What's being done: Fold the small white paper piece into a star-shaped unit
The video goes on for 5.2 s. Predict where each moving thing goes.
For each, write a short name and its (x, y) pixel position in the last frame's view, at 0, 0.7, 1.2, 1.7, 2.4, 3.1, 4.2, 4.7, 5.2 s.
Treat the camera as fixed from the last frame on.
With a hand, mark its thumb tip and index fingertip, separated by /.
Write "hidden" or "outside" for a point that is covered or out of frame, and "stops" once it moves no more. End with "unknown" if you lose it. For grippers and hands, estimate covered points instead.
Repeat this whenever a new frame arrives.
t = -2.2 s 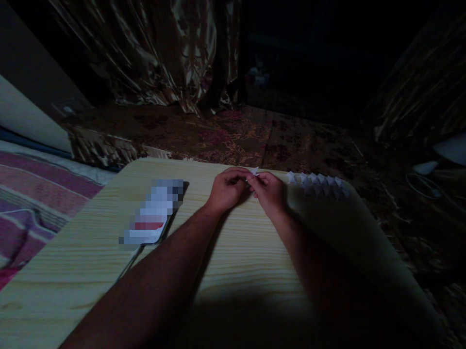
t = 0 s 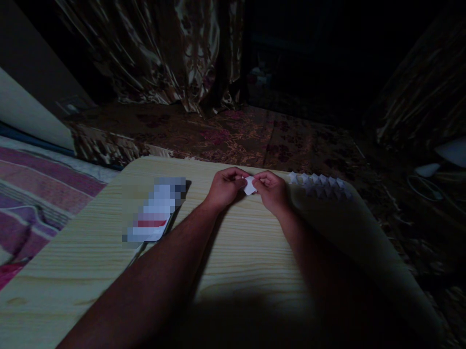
right hand: (253, 180)/(254, 180) (256, 182)/(253, 181) (254, 182)/(257, 169) (254, 179)/(255, 179) stops

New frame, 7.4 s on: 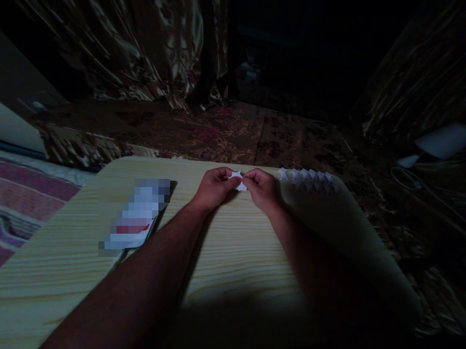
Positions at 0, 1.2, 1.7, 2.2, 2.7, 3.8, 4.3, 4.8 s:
left hand: (243, 179)/(238, 179) (243, 180)/(239, 181) (243, 180)/(238, 182) (243, 181)/(238, 184) (243, 181)/(239, 184) (238, 175)/(234, 178) (238, 174)/(234, 176) (240, 180)/(234, 170)

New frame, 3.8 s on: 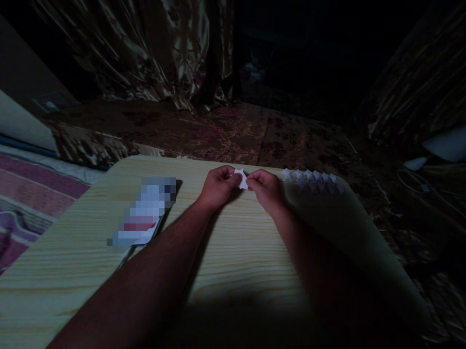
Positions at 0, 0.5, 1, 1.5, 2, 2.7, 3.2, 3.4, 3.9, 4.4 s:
left hand: (243, 176)/(239, 178) (243, 174)/(239, 176) (244, 180)/(238, 170) (249, 187)/(244, 172) (244, 180)/(242, 172) (245, 180)/(245, 174) (243, 179)/(243, 177) (242, 178)/(242, 176) (239, 178)/(239, 176) (246, 179)/(242, 174)

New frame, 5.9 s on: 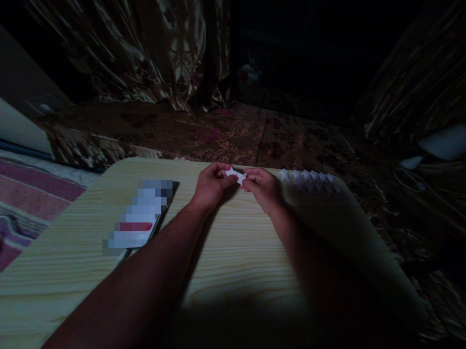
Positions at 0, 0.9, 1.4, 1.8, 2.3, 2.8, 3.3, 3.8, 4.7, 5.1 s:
left hand: (238, 177)/(231, 169) (240, 180)/(232, 171) (240, 181)/(232, 171) (240, 181)/(232, 171) (241, 181)/(233, 172) (241, 182)/(234, 173) (243, 184)/(236, 173) (244, 183)/(237, 174) (247, 190)/(240, 178) (247, 189)/(241, 178)
right hand: (242, 180)/(245, 172) (243, 178)/(244, 179) stops

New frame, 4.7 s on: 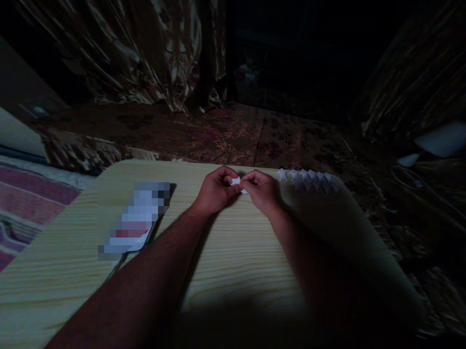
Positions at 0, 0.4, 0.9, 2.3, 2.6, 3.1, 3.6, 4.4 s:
left hand: (245, 190)/(237, 178) (245, 190)/(238, 179) (245, 190)/(239, 179) (241, 189)/(236, 176) (241, 188)/(236, 176) (240, 187)/(234, 174) (238, 184)/(231, 171) (234, 180)/(227, 167)

